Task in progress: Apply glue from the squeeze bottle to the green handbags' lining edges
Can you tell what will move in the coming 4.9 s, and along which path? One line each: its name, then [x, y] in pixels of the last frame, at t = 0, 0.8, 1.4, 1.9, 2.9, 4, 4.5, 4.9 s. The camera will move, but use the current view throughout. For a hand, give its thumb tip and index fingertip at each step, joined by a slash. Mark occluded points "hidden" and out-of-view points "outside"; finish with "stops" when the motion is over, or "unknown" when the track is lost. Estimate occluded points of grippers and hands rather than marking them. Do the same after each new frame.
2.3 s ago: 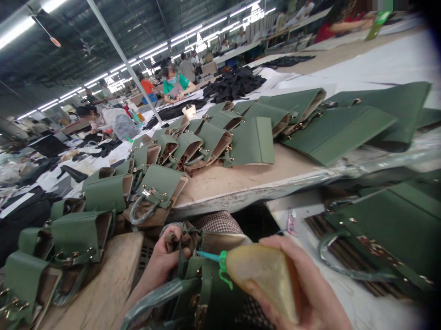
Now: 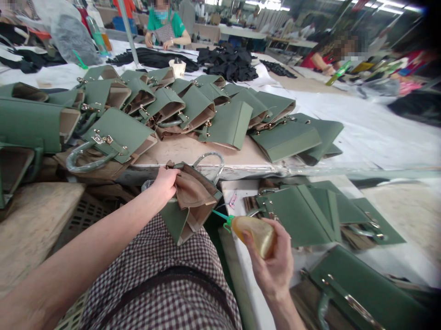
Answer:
glue squeeze bottle with green nozzle: [252, 235] [247, 235] [231, 246] [225, 247] [239, 241] [220, 233] [214, 235] [210, 237]
green handbag with brown lining: [189, 204] [189, 203] [189, 203] [188, 203] [167, 192] [156, 211] [155, 213] [155, 214]
left hand: [182, 171]/[174, 165] [183, 172]/[174, 165] [181, 172]/[174, 165] [182, 172]/[172, 166] [146, 173]/[136, 168] [128, 205]/[121, 195] [127, 208]/[123, 202] [126, 209]/[124, 204]
right hand: [245, 232]/[262, 222] [241, 233]/[258, 222] [225, 244]/[237, 234] [223, 245]/[233, 236] [240, 236]/[244, 230] [215, 233]/[230, 223] unknown

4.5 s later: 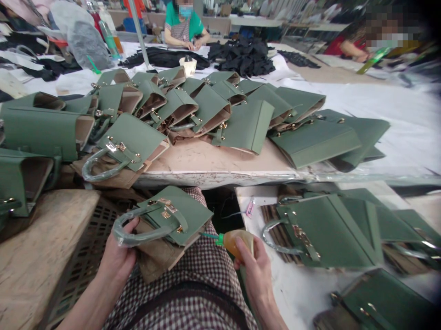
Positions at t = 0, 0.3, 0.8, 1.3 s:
glue squeeze bottle with green nozzle: [234, 256] [229, 257] [222, 258] [218, 263]

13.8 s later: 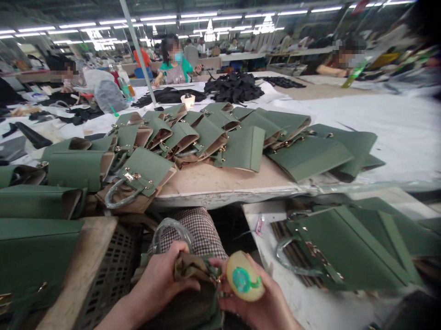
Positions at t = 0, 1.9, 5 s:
glue squeeze bottle with green nozzle: [244, 277] [231, 251] [223, 279]
green handbag with brown lining: [185, 295] [181, 261] hidden
left hand: [198, 287]/[187, 258] [213, 291]/[241, 284] unknown
right hand: [246, 255]/[217, 261] [229, 230]/[216, 254] [218, 292]/[227, 246]

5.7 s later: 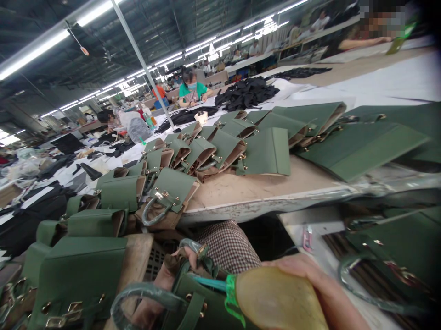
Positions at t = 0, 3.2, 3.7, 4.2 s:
glue squeeze bottle with green nozzle: hidden [311, 281] [298, 287] [349, 274]

